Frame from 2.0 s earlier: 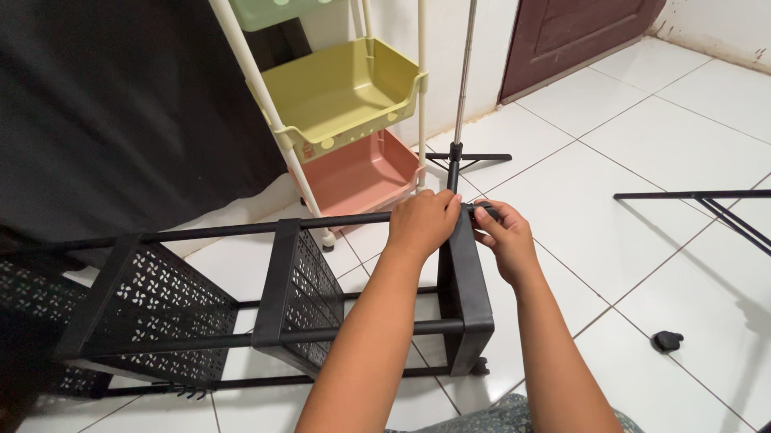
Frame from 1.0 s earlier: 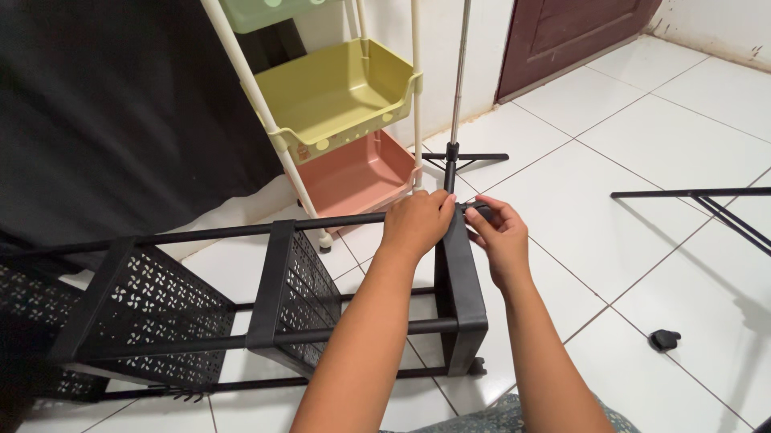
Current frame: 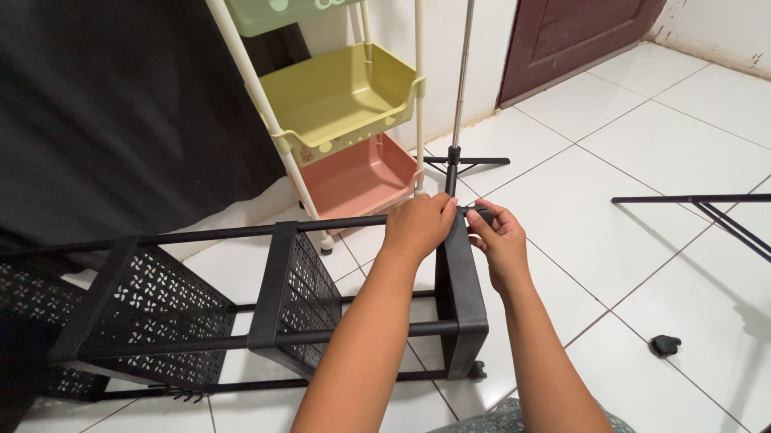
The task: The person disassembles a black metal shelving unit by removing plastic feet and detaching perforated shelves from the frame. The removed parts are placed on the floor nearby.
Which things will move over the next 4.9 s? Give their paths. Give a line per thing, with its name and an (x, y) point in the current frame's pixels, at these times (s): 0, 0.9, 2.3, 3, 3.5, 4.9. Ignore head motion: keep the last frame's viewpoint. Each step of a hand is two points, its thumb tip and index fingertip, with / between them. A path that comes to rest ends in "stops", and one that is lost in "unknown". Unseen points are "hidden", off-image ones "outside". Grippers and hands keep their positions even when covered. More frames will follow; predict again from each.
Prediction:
black plastic caster wheel: (483, 216) (482, 215) (483, 214) (480, 212) (482, 208) (512, 197)
right hand: (470, 213)/(475, 202) (471, 212)/(475, 202) (476, 206)/(472, 205) (468, 216)/(473, 200) (474, 213)/(474, 198) (502, 203)/(513, 185)

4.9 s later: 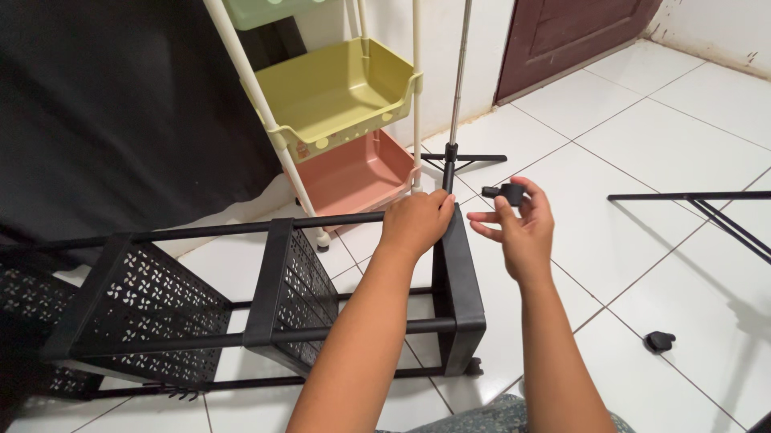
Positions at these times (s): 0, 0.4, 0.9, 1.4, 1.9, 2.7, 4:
black metal shelving unit: (239, 309) (237, 308) (367, 269) stops
black plastic caster wheel: (510, 194) (514, 208) (628, 240) (690, 322) (663, 358) (650, 349) (650, 349)
left hand: (451, 198)/(443, 206) (453, 197)/(455, 192) (621, 267)/(605, 235) (666, 307)/(665, 276) (660, 346)/(665, 314) (744, 432)/(765, 388) (434, 302)/(408, 278)
right hand: (499, 200)/(511, 182) (501, 212)/(520, 193) (651, 238)/(658, 224) (695, 318)/(712, 315) (668, 358)/(679, 350) outside (423, 322)/(434, 270)

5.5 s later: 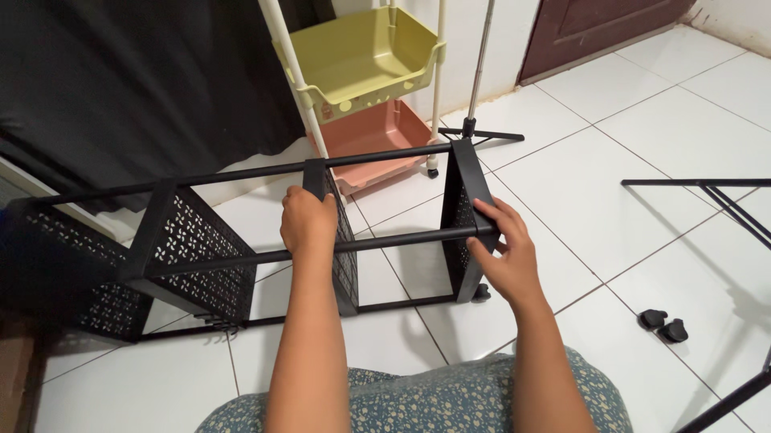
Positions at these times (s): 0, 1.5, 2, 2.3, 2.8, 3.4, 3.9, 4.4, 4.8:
black metal shelving unit: (277, 247) (266, 263) (269, 272) (274, 272) (280, 249) (271, 244) (270, 252) (261, 264) (252, 269)
black plastic caster wheel: hidden hidden hidden hidden hidden (494, 141) (495, 148) (511, 180) (505, 203)
black plastic caster wheel: (481, 292) hidden hidden hidden hidden hidden hidden (470, 155) (469, 161)
left hand: (330, 197)/(302, 199) (335, 209)/(318, 212) (330, 224)/(321, 234) (338, 237)/(317, 249) (344, 262)/(323, 264) (332, 236)/(320, 219) (363, 178)/(341, 167) (365, 218)/(337, 204) (361, 239)/(332, 228)
right hand: (469, 239)/(475, 199) (464, 256)/(492, 226) (499, 219)/(486, 230) (474, 221)/(492, 218) (461, 250)/(483, 249) (464, 253)/(477, 235) (459, 250)/(477, 239) (518, 214)/(504, 188) (499, 216)/(497, 208)

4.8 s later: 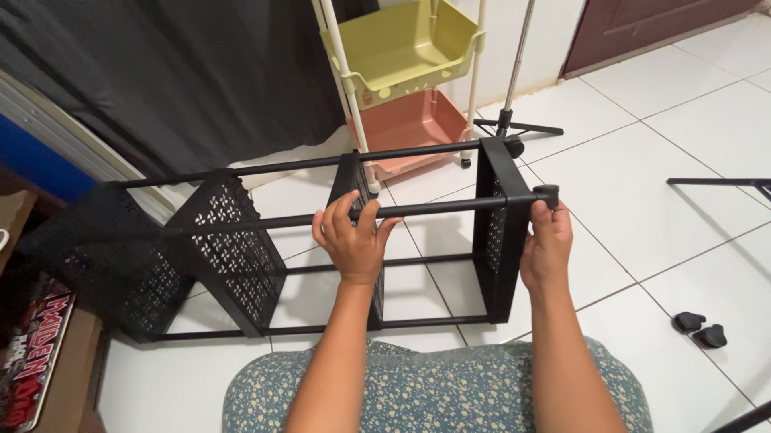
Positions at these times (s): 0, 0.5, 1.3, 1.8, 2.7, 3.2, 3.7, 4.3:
black plastic caster wheel: (546, 196) (542, 213) (548, 225) (548, 228) (555, 233) stops
left hand: (402, 219)/(376, 207) (391, 235)/(378, 228) (517, 192)/(515, 170) (516, 198)/(514, 174) (517, 199)/(516, 178) stops
right hand: (540, 204)/(538, 197) (527, 217)/(536, 192) (534, 218)/(532, 219) (530, 216)/(529, 221) (543, 211)/(538, 229) stops

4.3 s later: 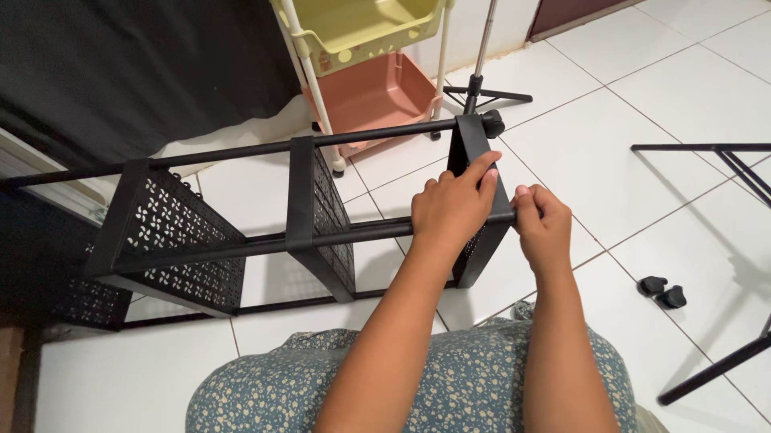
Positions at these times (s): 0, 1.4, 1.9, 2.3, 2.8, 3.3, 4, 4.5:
black metal shelving unit: (243, 233) (244, 230) (244, 232) (243, 233) (243, 233) (244, 233) (358, 206) (358, 206)
black plastic caster wheel: (534, 213) (536, 211) (537, 211) (537, 212) (540, 211) (541, 211) (638, 195) (680, 285)
left hand: (494, 175)/(494, 153) (494, 174)/(493, 152) (495, 174)/(494, 151) (494, 175)/(494, 152) (494, 174)/(494, 150) (493, 174)/(494, 152) (615, 173)/(624, 146) (679, 253)/(689, 238)
right hand: (521, 187)/(514, 210) (522, 187)/(515, 208) (525, 185)/(517, 206) (527, 185)/(517, 205) (527, 185)/(516, 206) (530, 183)/(517, 206) (664, 185)/(628, 177) (661, 285)/(686, 281)

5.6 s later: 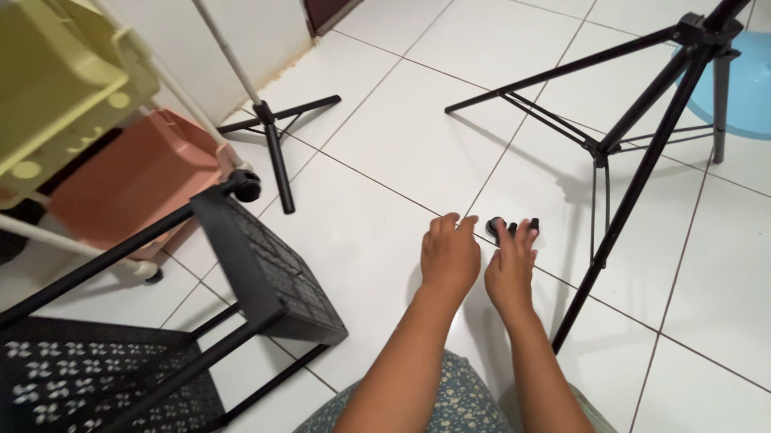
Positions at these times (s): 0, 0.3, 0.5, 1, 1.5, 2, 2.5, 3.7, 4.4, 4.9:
black metal shelving unit: (157, 334) (157, 334) (157, 334) (157, 334) outside outside outside outside stops
black plastic caster wheel: (245, 185) (245, 185) (245, 185) (245, 185) (256, 199) (286, 218) (291, 219) (291, 215) stops
left hand: (467, 238)/(473, 218) (459, 256)/(458, 222) (402, 231)/(394, 197) (193, 191)/(172, 182) (202, 221)/(198, 239) (224, 232)/(222, 250) (228, 230)/(227, 252) (233, 224)/(232, 246) stops
right hand: (499, 251)/(499, 221) (470, 257)/(466, 215) (415, 239)/(402, 192) (251, 211)/(245, 173) (246, 214)/(242, 184) (267, 216)/(270, 215) (260, 223)/(272, 221) (264, 211)/(278, 216) (257, 212)/(273, 216) (265, 210)/(277, 213)

